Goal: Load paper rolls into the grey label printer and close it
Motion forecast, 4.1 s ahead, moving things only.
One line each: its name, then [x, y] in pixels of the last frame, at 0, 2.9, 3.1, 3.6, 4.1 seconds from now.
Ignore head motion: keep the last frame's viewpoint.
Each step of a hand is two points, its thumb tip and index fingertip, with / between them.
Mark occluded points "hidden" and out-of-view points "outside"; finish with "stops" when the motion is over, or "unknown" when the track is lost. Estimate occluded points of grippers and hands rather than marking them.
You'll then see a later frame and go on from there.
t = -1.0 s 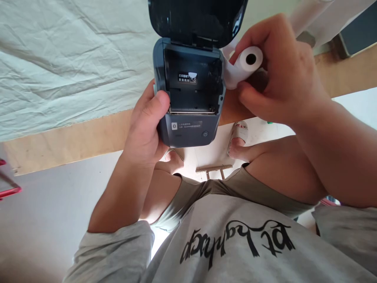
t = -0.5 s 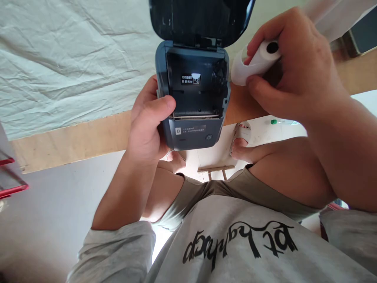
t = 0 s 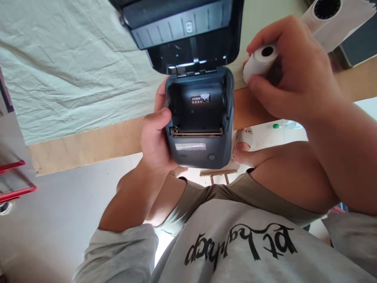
grey label printer: [199, 115] [214, 114] [216, 113] [225, 101] [213, 105]
white paper roll with narrow core: [260, 62] [219, 143] [223, 144] [219, 136] [214, 139]
left hand: [170, 97]/[182, 73] [214, 146]/[192, 79] [210, 146]/[193, 74] [218, 109]/[220, 86] [207, 122]/[203, 89]
right hand: [261, 79]/[245, 51] [259, 91]/[244, 49] [223, 120]/[214, 73] [233, 128]/[226, 62] [231, 126]/[217, 68]

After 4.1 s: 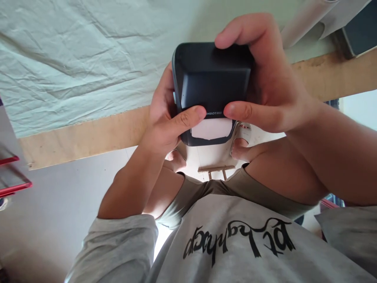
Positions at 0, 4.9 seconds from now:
grey label printer: [211, 93] [196, 83]
white paper roll with wide black core: [305, 20] [199, 92]
left hand: [205, 111]/[201, 76] [189, 83]/[176, 40]
right hand: [229, 115]/[215, 52] [207, 124]/[210, 114]

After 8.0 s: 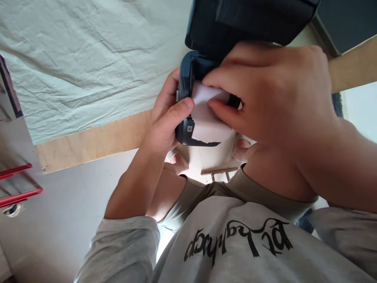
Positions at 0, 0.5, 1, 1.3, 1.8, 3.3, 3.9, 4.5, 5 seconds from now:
white paper roll with narrow core: [245, 61] [245, 61] [245, 61] [245, 61] [245, 61] [245, 61] [248, 51] [243, 57] [243, 66]
white paper roll with wide black core: [209, 102] [230, 100] [273, 49] [292, 27] [288, 29] stops
left hand: [188, 94]/[199, 74] [183, 89]/[196, 71] [178, 80]/[191, 69] [179, 81]/[193, 69] [179, 82]/[192, 71] [179, 85]/[191, 70] stops
right hand: [215, 97]/[213, 88] [225, 116]/[215, 81] unknown

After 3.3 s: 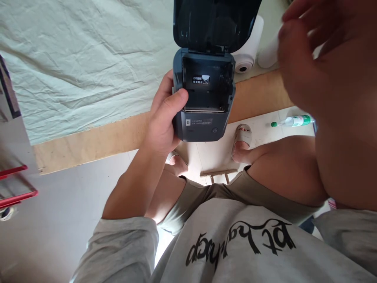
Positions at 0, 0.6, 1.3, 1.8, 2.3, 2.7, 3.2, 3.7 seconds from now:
white paper roll with narrow core: [247, 52] [247, 55] [242, 60] [242, 69] [245, 83] [267, 95] [263, 88] [252, 90]
right hand: [301, 28]/[276, 24] [239, 89]/[247, 56] [236, 93]/[240, 56] [237, 86]/[240, 74] [241, 94]/[247, 61] [251, 102]/[254, 96] [241, 109]/[249, 84] [247, 103]/[246, 77]

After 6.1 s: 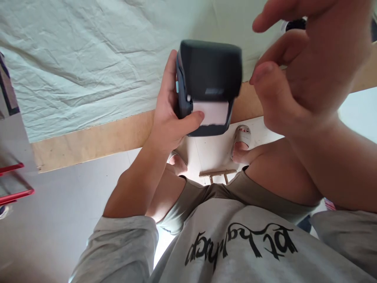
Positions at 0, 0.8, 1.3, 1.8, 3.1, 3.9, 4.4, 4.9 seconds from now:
grey label printer: [209, 86] [205, 90] [207, 92] [208, 87] [210, 89] [195, 87] [191, 95] [195, 92]
white paper roll with narrow core: [211, 112] [207, 121] [207, 122] [208, 117] [217, 85] [282, 34] [237, 70] [231, 73]
left hand: [203, 118]/[188, 52] [196, 83]/[199, 78] [187, 79]/[198, 73] [169, 70]/[206, 70] [186, 77]/[210, 66] [162, 65]/[192, 74] [165, 86]/[177, 82] [171, 88]/[182, 80]
right hand: [258, 69]/[245, 38] [214, 99]/[214, 46] [214, 102]/[215, 44] [215, 96]/[216, 45] [240, 60]/[231, 53] [258, 26]/[226, 49] [223, 90]/[229, 65] [270, 56]/outside

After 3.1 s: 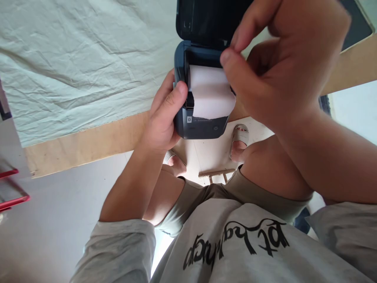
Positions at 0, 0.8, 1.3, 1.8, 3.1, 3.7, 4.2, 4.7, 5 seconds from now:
grey label printer: [204, 88] [189, 86] [185, 94] [190, 91] [190, 94] [189, 95] [191, 95] stops
white paper roll with narrow core: [210, 83] [272, 30] [231, 68] [225, 71] stops
white paper roll with wide black core: [277, 35] [277, 35] [277, 35] [277, 35] hidden [190, 92] [193, 99] [195, 120] [191, 128]
left hand: [179, 75]/[203, 64] [154, 64]/[186, 73] [159, 86]/[171, 82] [165, 88]/[177, 80] [166, 89]/[177, 80] [161, 90]/[179, 82] [191, 121]/[171, 61] [179, 115]/[167, 62] [181, 103]/[185, 78]
right hand: [232, 57]/[224, 51] [248, 23]/[219, 48] [219, 89]/[223, 64] [263, 54]/outside unknown

